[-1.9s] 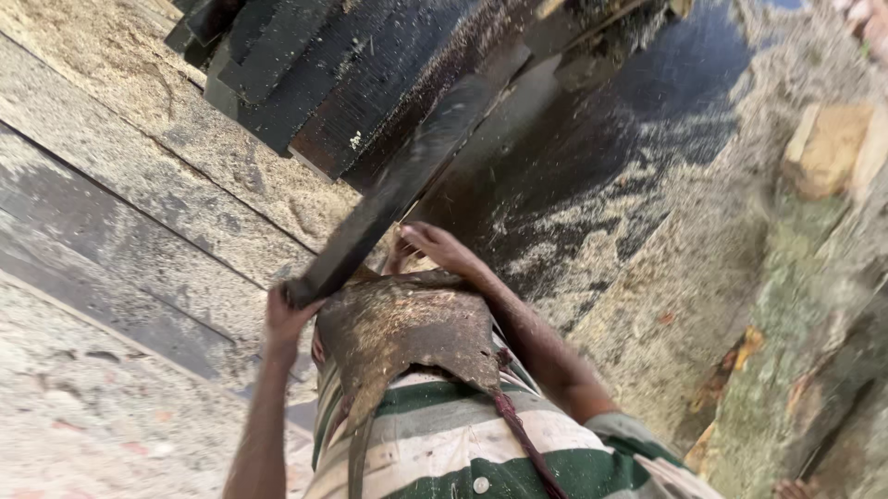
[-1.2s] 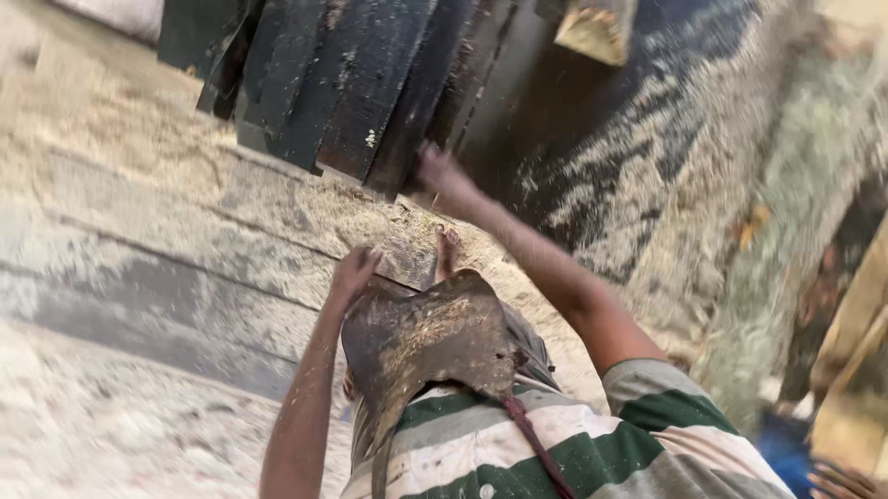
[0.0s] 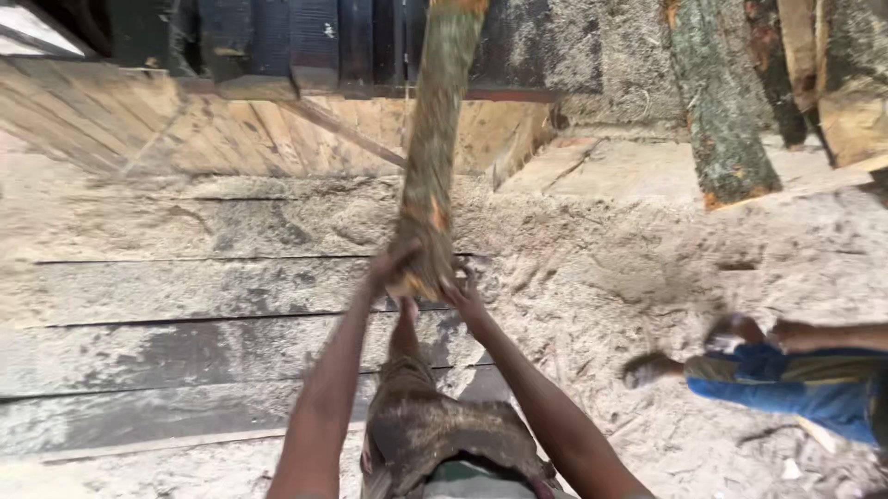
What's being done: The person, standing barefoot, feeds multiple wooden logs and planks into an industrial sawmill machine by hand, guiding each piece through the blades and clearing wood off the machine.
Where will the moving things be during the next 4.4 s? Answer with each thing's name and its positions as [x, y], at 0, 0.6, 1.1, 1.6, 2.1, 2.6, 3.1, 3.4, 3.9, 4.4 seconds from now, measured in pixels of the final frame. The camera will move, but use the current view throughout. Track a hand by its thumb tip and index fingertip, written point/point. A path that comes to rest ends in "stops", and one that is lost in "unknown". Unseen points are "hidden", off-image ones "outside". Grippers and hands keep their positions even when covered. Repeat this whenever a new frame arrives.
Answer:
narrow bark-covered slab: [437, 146] [404, 194] [394, 90] outside outside outside hidden hidden hidden hidden
wide greenish bark-covered slab: [715, 97] [715, 97] [715, 97] [715, 97] [715, 97] [715, 97] [715, 97] [715, 97] [673, 59] [551, 16]
left hand: [415, 241]/[414, 241] [393, 354]/[387, 351] [392, 234]/[388, 244] [391, 142]/[388, 103] outside [414, 77]/[419, 46] [368, 223]/[363, 235] [400, 231]/[392, 239] [456, 189]/[445, 204] [476, 108]/[471, 127]
right hand: [444, 292]/[450, 259] [421, 317]/[420, 285] [413, 201]/[416, 168] [407, 102]/[411, 63] outside [510, 51]/[519, 20] [538, 154]/[544, 158] [686, 184]/[642, 208] [702, 160]/[670, 175] [500, 153]/[482, 161]

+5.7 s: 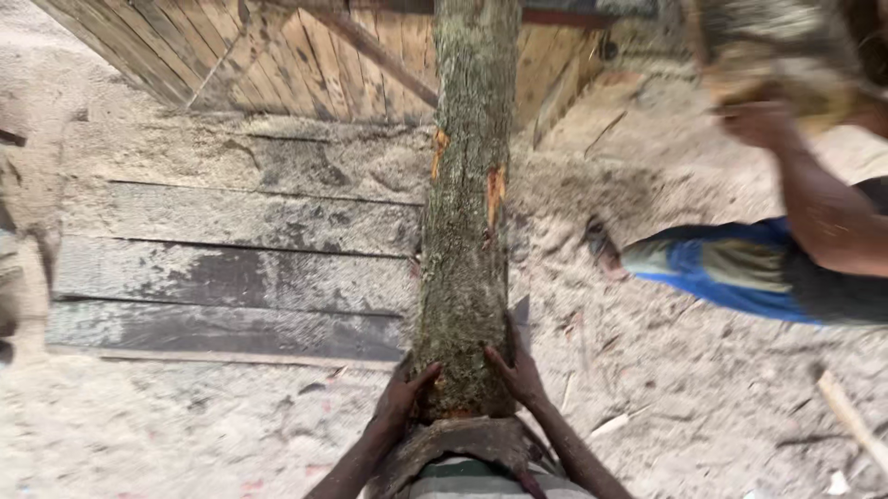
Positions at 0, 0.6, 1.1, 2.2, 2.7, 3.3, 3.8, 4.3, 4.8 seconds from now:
wide greenish bark-covered slab: [469, 187] [468, 135] [467, 61] outside outside outside outside [516, 45] [466, 158]
left hand: [437, 369]/[412, 355] [449, 308]/[414, 263] [449, 189]/[414, 155] outside outside outside [402, 72]/[373, 87] [474, 122]/[464, 138] [429, 283]/[428, 285]
right hand: [488, 351]/[512, 311] [487, 283]/[511, 250] [485, 170]/[512, 145] outside outside outside outside [534, 101]/[539, 82] [478, 211]/[492, 201]

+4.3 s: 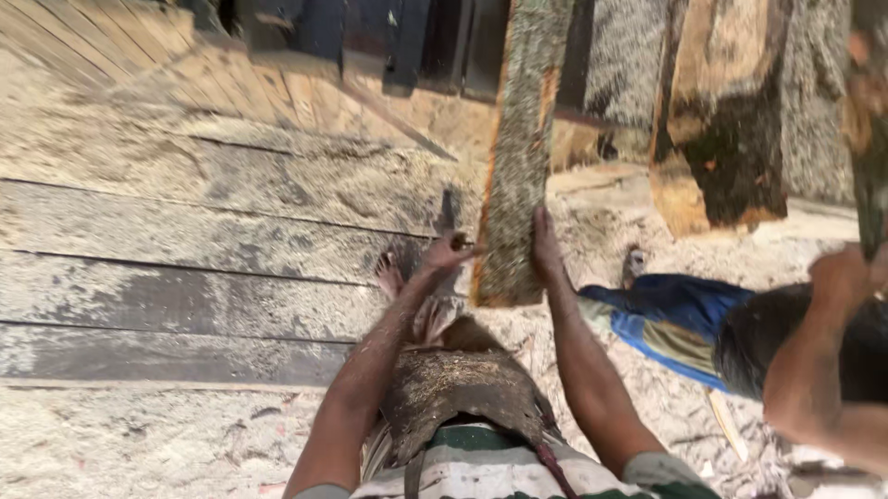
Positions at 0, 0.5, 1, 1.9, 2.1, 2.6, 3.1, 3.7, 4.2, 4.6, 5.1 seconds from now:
wide greenish bark-covered slab: [522, 146] [461, 270] [427, 303] [446, 111] [461, 54] outside outside outside outside stops
crooked dark mossy log: [869, 125] [869, 125] [869, 125] [869, 125] [869, 125] [869, 125] [869, 125] [869, 125] [869, 125] [821, 30] outside
left hand: [477, 249]/[460, 245] [417, 407]/[412, 392] [386, 445]/[382, 425] [418, 278]/[378, 246] [436, 243]/[426, 185] [436, 30]/outside outside [420, 251]/[409, 255] [446, 189]/[431, 191] [579, 132]/[564, 125] [717, 97]/[699, 109]
right hand: [535, 218]/[541, 194] [467, 323]/[480, 305] [437, 373]/[454, 333] [448, 210]/[470, 167] [459, 157]/[474, 117] outside outside [611, 169]/[606, 158] [819, 181]/[813, 200] [795, 161]/[795, 176] [728, 124]/[705, 133]

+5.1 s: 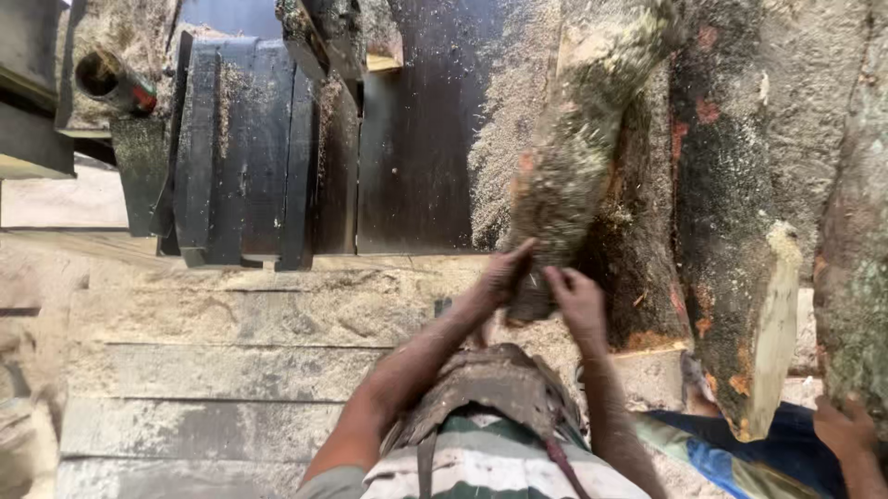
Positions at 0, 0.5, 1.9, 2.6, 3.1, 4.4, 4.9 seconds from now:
crooked dark mossy log: [583, 146] [443, 255] [370, 191] [373, 144] [374, 155] [412, 39] [448, 151]
left hand: [533, 255]/[540, 258] [407, 365]/[408, 354] [384, 313]/[389, 318] [353, 278]/[351, 289] [295, 462]/[295, 486] [329, 362]/[327, 372] [304, 384]/[302, 385]
right hand: [550, 278]/[550, 281] [411, 317]/[464, 289] [367, 256]/[386, 231] [379, 151]/[395, 132] [386, 213]/[399, 190] [440, 174]/[457, 160] [434, 216]/[461, 181]

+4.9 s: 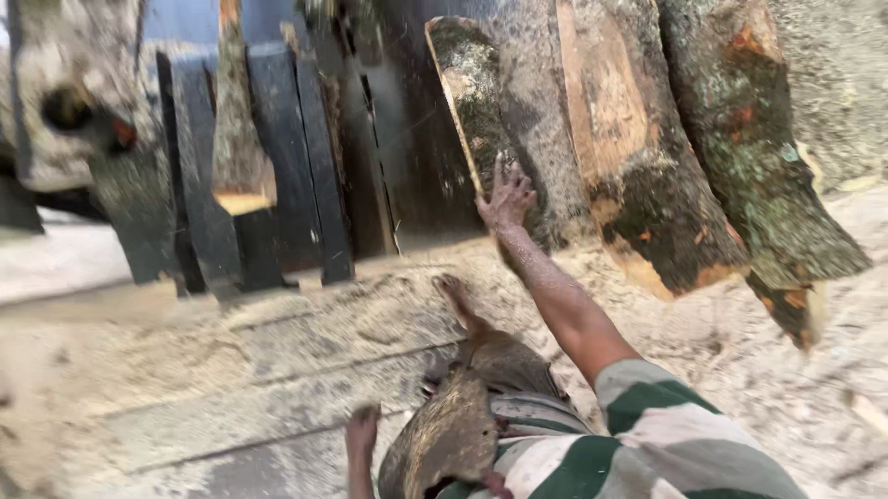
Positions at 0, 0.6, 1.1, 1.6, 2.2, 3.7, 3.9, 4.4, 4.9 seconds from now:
crooked dark mossy log: [479, 125] [405, 294] [372, 213] [362, 172] [357, 120] hidden hidden hidden hidden
thick log with flat cut face: [631, 139] [631, 139] [631, 139] [631, 139] [631, 139] [650, 149] [662, 144] [540, 177] [447, 291]
left hand: [384, 393]/[377, 396] [424, 419]/[428, 412] [382, 303]/[386, 311] [415, 289]/[394, 266] [383, 179]/[361, 161] [513, 260]/[507, 263] [595, 234]/[592, 241] [498, 270]/[509, 267] [472, 414]/[459, 397]
right hand: [476, 194]/[501, 152] [391, 362]/[421, 319] [355, 243]/[378, 205] [365, 250]/[393, 207] [442, 207]/[443, 177] [707, 261]/[692, 264] [719, 254]/[701, 245] [585, 310]/[561, 314] [486, 402]/[513, 355]

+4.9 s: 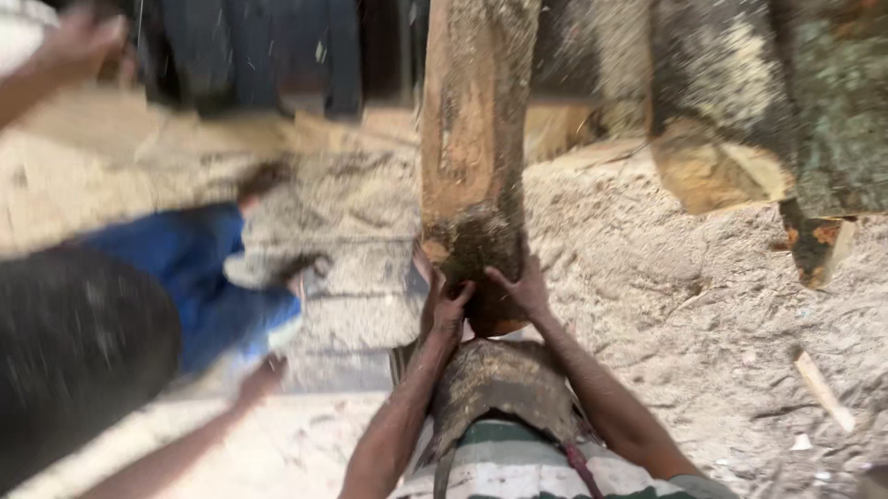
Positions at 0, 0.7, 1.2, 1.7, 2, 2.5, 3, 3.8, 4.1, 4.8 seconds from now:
long dark guide plank: [343, 58] [343, 58] [343, 58] [343, 58] [343, 58] [343, 58] [343, 58] [402, 68] [354, 48] outside
thick log with flat cut face: [472, 146] [459, 181] [444, 62] outside outside outside outside outside outside outside
left hand: [469, 286]/[455, 271] [473, 333]/[451, 312] [463, 232]/[448, 224] [467, 117]/[403, 70] [467, 39]/outside outside [404, 195]/[394, 196] [419, 142]/[390, 152] [369, 156]/[330, 162] [219, 31]/[195, 33]
right hand: [488, 274]/[527, 231] [481, 322]/[514, 272] [472, 213]/[507, 167] [471, 93]/[506, 48] [470, 16]/outside outside outside [382, 34]/[388, 37] [315, 28]/[332, 13] [554, 74]/[592, 59]

